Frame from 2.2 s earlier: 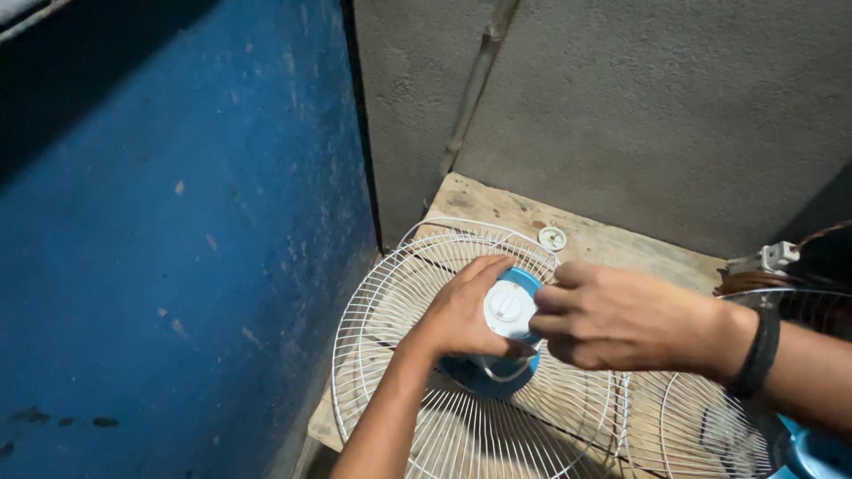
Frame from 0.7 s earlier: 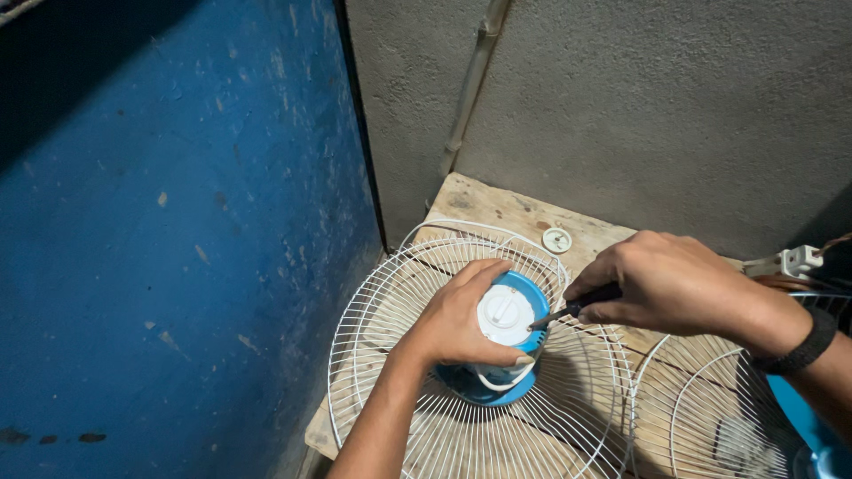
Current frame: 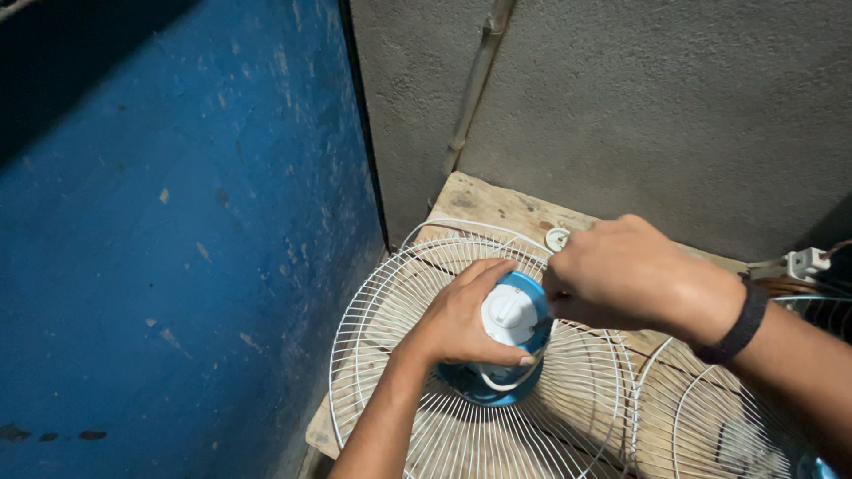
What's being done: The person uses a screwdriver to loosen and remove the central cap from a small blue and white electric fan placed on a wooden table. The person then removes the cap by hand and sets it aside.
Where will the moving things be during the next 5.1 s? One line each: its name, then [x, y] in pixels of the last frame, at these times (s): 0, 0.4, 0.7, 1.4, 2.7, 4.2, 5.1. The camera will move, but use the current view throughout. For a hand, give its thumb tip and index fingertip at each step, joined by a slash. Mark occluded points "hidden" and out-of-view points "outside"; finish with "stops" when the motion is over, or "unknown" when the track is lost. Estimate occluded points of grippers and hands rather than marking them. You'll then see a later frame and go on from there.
black-handled screwdriver: [547, 321] [563, 318] [575, 317] [585, 325] [572, 314] [577, 313] [570, 310]
right hand: [552, 315]/[553, 294] [564, 331]/[569, 321] [613, 323]/[582, 308] [591, 320]/[605, 327] [575, 310]/[578, 298] [577, 307]/[576, 295] [568, 310]/[566, 292]

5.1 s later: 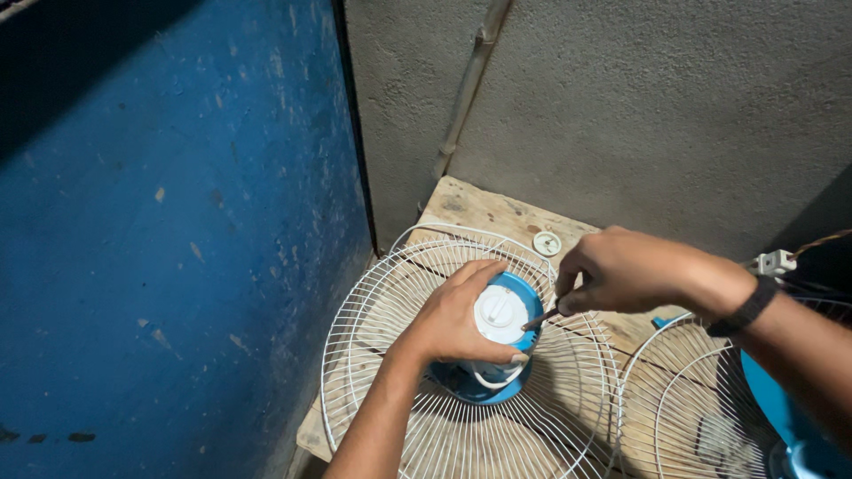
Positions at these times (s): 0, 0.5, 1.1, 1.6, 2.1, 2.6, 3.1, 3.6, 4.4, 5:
black-handled screwdriver: [558, 310] [566, 308] [576, 306] [570, 317] [556, 317] [552, 315] [548, 316] [549, 310] [569, 314] [543, 319]
right hand: [556, 309]/[554, 293] [557, 343]/[567, 332] [586, 313]/[600, 306] [570, 313]/[575, 311] [563, 313]/[577, 303] [561, 311]/[578, 300] [560, 312]/[576, 300] [581, 312]/[568, 303] [574, 309]/[586, 309] [546, 318]/[577, 307]

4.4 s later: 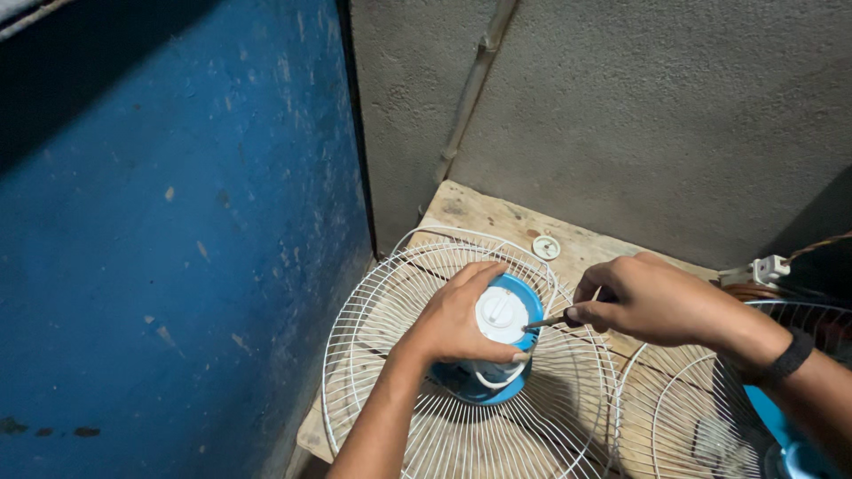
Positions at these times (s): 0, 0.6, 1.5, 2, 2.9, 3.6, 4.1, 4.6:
black-handled screwdriver: [568, 317] [543, 322] [566, 303] [531, 308] [520, 323] [514, 332] [510, 337] [504, 332]
left hand: [512, 360]/[501, 263] [511, 356]/[503, 266] [515, 352]/[501, 261] [513, 354]/[504, 260] [509, 364]/[504, 265] [498, 365]/[508, 266] [515, 373]/[453, 278] [504, 361]/[461, 265]
right hand: [573, 312]/[585, 312] [547, 321]/[577, 310] [556, 327]/[559, 325] [526, 327]/[538, 321] [532, 344]/[533, 318] [528, 352]/[534, 333] [522, 360]/[527, 337] [516, 356]/[528, 340]

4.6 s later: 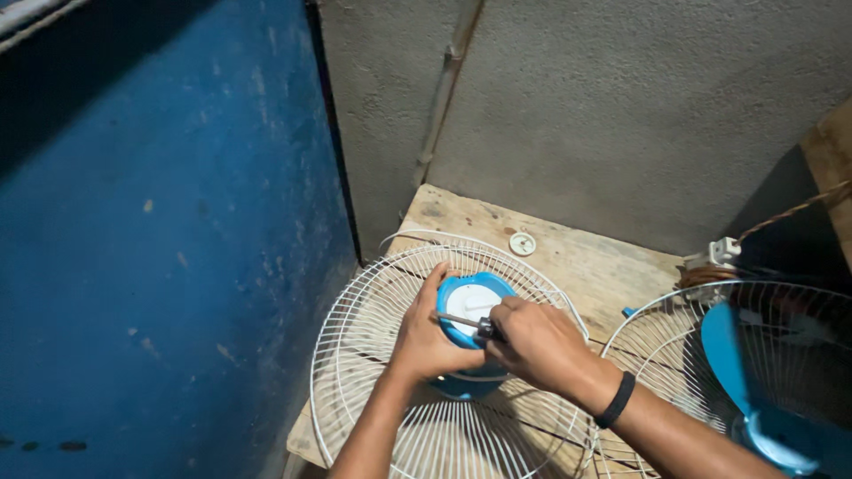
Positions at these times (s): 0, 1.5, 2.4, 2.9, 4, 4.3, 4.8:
black-handled screwdriver: [481, 325] [540, 303] [507, 320] [540, 314] [522, 311] [522, 315] [535, 307]
left hand: [482, 353]/[438, 264] [481, 371]/[476, 276] [477, 363]/[474, 275] [474, 363]/[473, 277] [473, 362]/[476, 276] [475, 362]/[476, 275] [469, 358]/[475, 275]
right hand: [493, 347]/[504, 332] [544, 311]/[541, 287] [517, 311]/[514, 311] [540, 306]/[548, 304] [530, 301]/[541, 293] [531, 314]/[549, 299] [565, 324]/[540, 302]

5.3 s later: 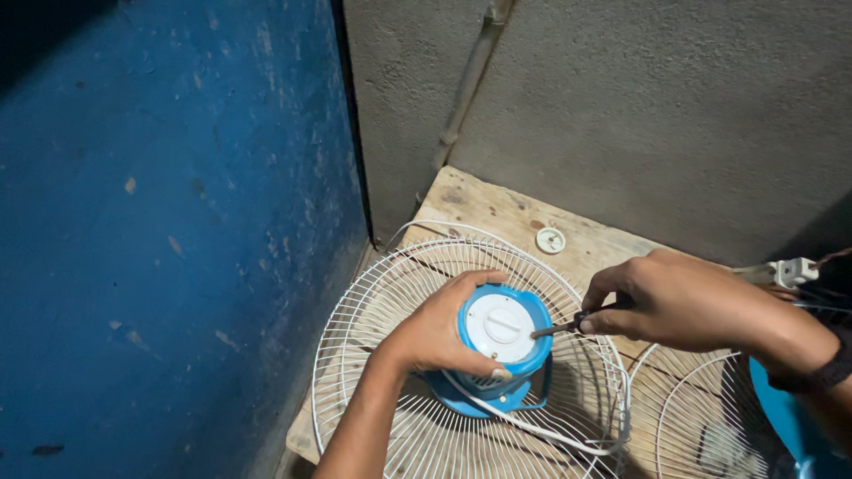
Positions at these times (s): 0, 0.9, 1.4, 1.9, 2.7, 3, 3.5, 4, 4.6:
black-handled screwdriver: [579, 323] [594, 330] [603, 334] [570, 325] [572, 324] [564, 329] [550, 336] [548, 339] [576, 320]
right hand: [592, 330]/[602, 326] [571, 336]/[557, 330] [624, 353]/[616, 325] [584, 321]/[593, 313] [587, 326]/[586, 311] [581, 336]/[584, 318] [585, 334]/[558, 310] [578, 329]/[552, 324] [588, 336]/[586, 307]

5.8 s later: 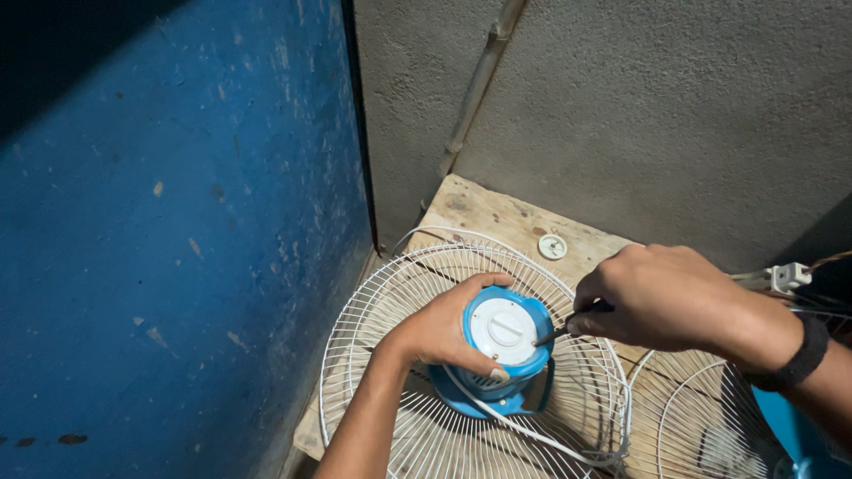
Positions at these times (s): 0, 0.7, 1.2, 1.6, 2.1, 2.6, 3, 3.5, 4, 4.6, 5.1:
black-handled screwdriver: [570, 326] [567, 324] [560, 334] [571, 327] [562, 333] [572, 327] [577, 313] [575, 319] [572, 320] [566, 330] [544, 338]
left hand: [490, 374]/[511, 280] [492, 372]/[511, 279] [489, 372]/[512, 280] [493, 369]/[512, 277] [490, 372]/[512, 278] [491, 370]/[511, 278] [491, 368]/[511, 277] [492, 372]/[512, 298] [493, 374]/[509, 316] stops
right hand: [578, 329]/[593, 316] [576, 337]/[577, 311] [562, 335]/[584, 323] [582, 342]/[577, 299] [583, 331]/[568, 330] [585, 330]/[584, 316] [591, 327]/[584, 303] [583, 327]/[579, 306] [579, 331]/[575, 307] [572, 327]/[606, 321] [576, 333]/[550, 324]

